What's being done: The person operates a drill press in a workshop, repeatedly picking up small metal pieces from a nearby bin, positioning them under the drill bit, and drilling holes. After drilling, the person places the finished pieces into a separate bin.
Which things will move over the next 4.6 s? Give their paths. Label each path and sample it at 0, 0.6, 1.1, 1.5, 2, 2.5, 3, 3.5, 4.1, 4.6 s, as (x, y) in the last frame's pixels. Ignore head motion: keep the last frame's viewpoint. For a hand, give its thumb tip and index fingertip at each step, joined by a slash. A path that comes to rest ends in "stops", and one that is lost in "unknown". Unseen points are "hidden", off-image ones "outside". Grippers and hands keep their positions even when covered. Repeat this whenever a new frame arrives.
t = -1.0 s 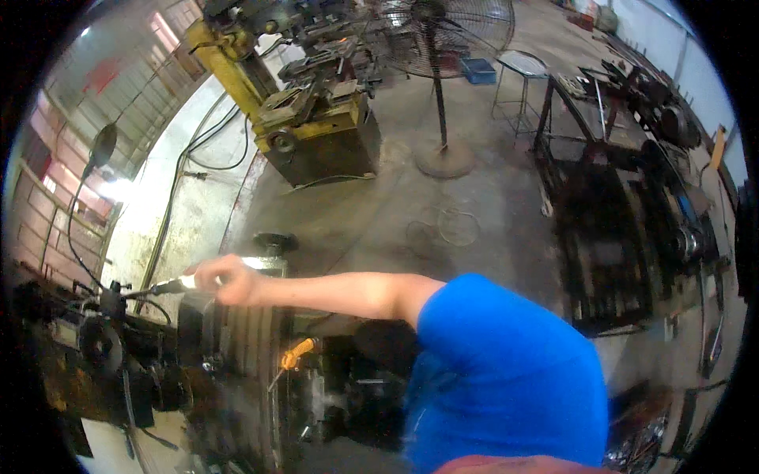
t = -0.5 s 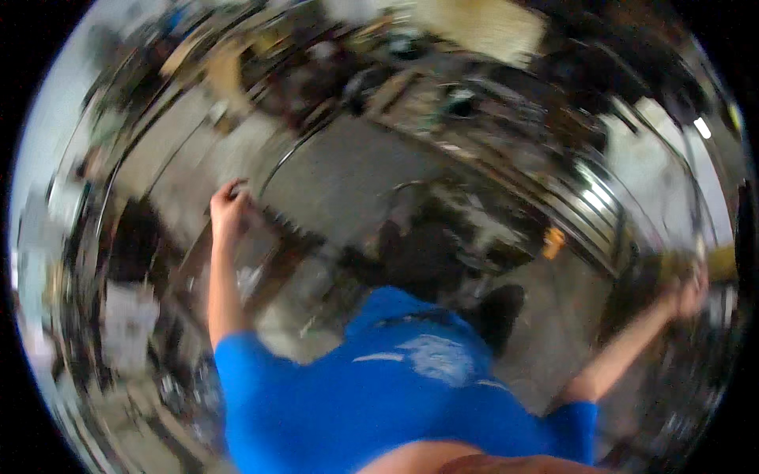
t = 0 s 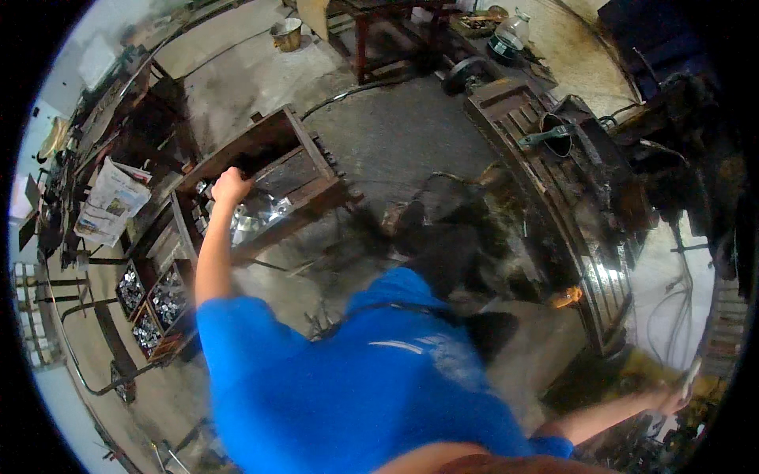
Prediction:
drill press feed lever with white grip: (691, 374) (721, 337) hidden hidden hidden hidden hidden hidden hidden hidden
orange air blow gun: (568, 297) (568, 297) (568, 297) (568, 297) (566, 288) (594, 255) (568, 283) (603, 306) (568, 294) (569, 294)
small metal piece: hidden hidden (249, 162) (346, 101) (427, 135) (405, 142) (491, 185) (609, 219) (610, 219) (607, 209)
left hand: (248, 183)/(239, 177) (242, 185)/(236, 181) (243, 157)/(243, 156) (312, 92)/(322, 90) (404, 102)/(406, 112) (384, 117)/(390, 122) (462, 162)/(463, 164) (587, 214)/(586, 202) (583, 213)/(590, 204) (587, 206)/(593, 192)
right hand: (684, 384)/(693, 384) (702, 391)/(710, 381) unknown

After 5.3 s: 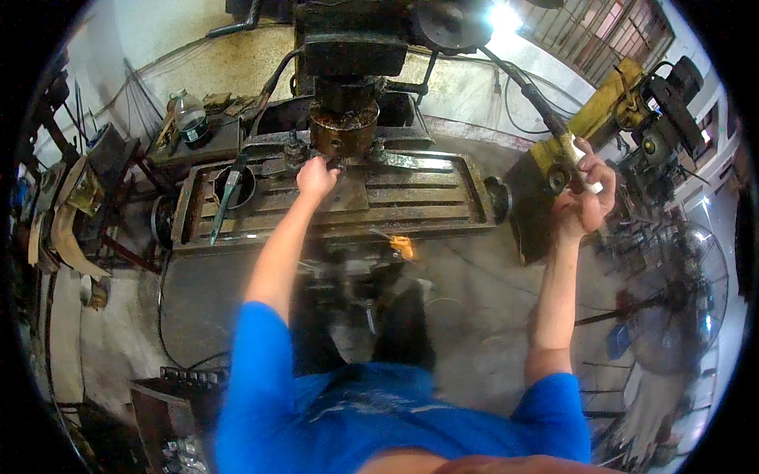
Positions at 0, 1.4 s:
drill press feed lever with white grip: (550, 118) (532, 128)
left hand: (335, 173)/(326, 164) (187, 303)/(186, 290)
right hand: (583, 188)/(588, 177) (556, 196)/(558, 190)

